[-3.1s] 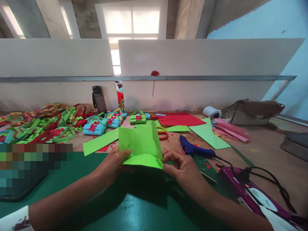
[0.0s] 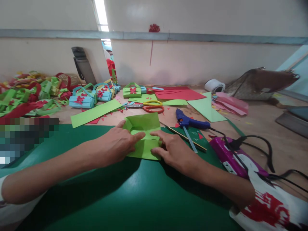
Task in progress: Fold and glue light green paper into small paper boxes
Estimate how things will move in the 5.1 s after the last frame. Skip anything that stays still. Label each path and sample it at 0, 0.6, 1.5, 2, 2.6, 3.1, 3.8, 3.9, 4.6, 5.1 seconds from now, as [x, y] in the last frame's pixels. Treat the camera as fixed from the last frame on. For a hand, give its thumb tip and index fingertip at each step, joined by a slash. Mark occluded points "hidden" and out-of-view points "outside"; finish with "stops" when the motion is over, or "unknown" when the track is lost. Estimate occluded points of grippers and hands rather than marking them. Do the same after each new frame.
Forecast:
left hand: [132, 143]/[143, 137] [151, 196]/[150, 166] [146, 172]/[146, 160] [142, 160]/[142, 164] [145, 171]/[145, 164] [146, 178]/[147, 166] [147, 179]/[147, 167] [147, 178]/[147, 167] [147, 181]/[151, 166] [146, 180]/[150, 167]
right hand: [154, 149]/[149, 135] [155, 152]/[150, 133] [161, 164]/[157, 162] [158, 157]/[156, 161] [154, 158]/[157, 167] [153, 156]/[157, 162] [153, 154]/[156, 161] [153, 154]/[156, 160] [154, 154]/[155, 155] [152, 153]/[156, 154]

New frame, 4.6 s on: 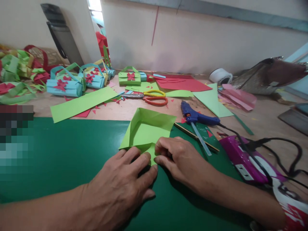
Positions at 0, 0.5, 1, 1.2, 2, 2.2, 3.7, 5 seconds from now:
light green folded paper box: [148, 133] [148, 134] [148, 135] [149, 135] [148, 136] [148, 136] [156, 134] [157, 143]
left hand: [154, 191]/[157, 172] [153, 191]/[157, 173] [152, 194]/[156, 174] [151, 195]/[157, 174] [152, 195]/[154, 177] [151, 195]/[156, 175] [144, 168]/[144, 169] [147, 160]/[141, 169]
right hand: [160, 156]/[162, 159] [158, 155]/[163, 158] [165, 156]/[167, 157] [167, 154]/[168, 158] [175, 147]/[168, 150] [157, 158]/[162, 151] [157, 160]/[163, 170] [168, 158]/[162, 154]

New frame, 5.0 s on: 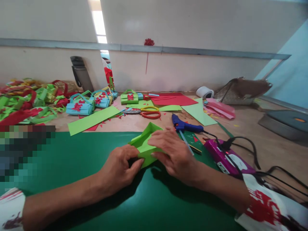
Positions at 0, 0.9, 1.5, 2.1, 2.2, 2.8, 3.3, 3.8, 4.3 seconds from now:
left hand: [142, 159]/[138, 167] [145, 159]/[137, 165] [142, 161]/[144, 146] [137, 159]/[144, 145] [137, 159]/[144, 144] [134, 159]/[138, 165] [138, 166]/[140, 168] [141, 162]/[142, 167] [139, 161]/[141, 167]
right hand: [154, 152]/[150, 149] [160, 146]/[156, 138] [155, 154]/[151, 130] [151, 173]/[149, 170] [150, 172]/[148, 171] [149, 163]/[150, 171] [147, 161]/[148, 170] [149, 162]/[151, 168] [152, 160]/[155, 166]

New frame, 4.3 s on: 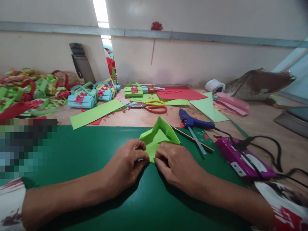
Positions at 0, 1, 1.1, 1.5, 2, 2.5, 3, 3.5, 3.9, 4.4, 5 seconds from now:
left hand: [146, 159]/[149, 165] [152, 176]/[152, 172] [152, 176]/[151, 173] [152, 175]/[152, 173] [152, 173]/[150, 174] [152, 172]/[151, 175] [152, 172]/[149, 168] [153, 172]/[145, 170] [155, 178]/[153, 165] [150, 160]/[150, 165] [145, 162]/[146, 164]
right hand: [160, 158]/[163, 165] [159, 158]/[161, 165] [161, 158]/[164, 166] [168, 163]/[158, 163] [171, 177]/[163, 173] [172, 177]/[160, 170] [173, 165]/[167, 167] [165, 160]/[156, 160] [164, 164]/[156, 161] unknown

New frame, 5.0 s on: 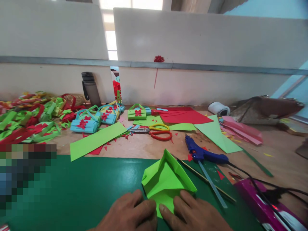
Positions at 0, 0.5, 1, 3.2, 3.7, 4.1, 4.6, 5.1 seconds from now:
light green folded paper box: [167, 182] [167, 182] [168, 184] [155, 188] [162, 189] [159, 185] [166, 192] [168, 180]
left hand: [149, 218]/[150, 215] [158, 230]/[154, 228] outside outside unknown
right hand: [176, 211]/[163, 208] [173, 217]/[167, 214] [183, 221]/[176, 230] [173, 205]/[167, 215] [176, 212]/[171, 223] [169, 199]/[159, 213] [177, 209]/[162, 214] [178, 164]/[168, 156]

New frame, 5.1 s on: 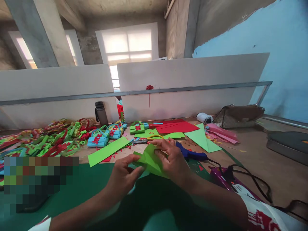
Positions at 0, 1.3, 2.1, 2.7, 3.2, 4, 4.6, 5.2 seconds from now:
light green folded paper box: [152, 160] [149, 165] [153, 170] [157, 174] [160, 164] [160, 162] [160, 163] [161, 166]
left hand: [145, 166]/[146, 165] [150, 157]/[150, 164] [155, 163]/[158, 164] [157, 165]/[156, 170] [158, 172]/[155, 170] [158, 170]/[157, 175] [157, 172]/[158, 178] [159, 174]/[158, 179]
right hand: [156, 151]/[149, 146] [161, 163]/[155, 160] [158, 167]/[153, 161] [160, 154]/[157, 141] [161, 155]/[157, 140] [163, 162]/[156, 142] [168, 165]/[154, 141] [166, 169]/[152, 146]

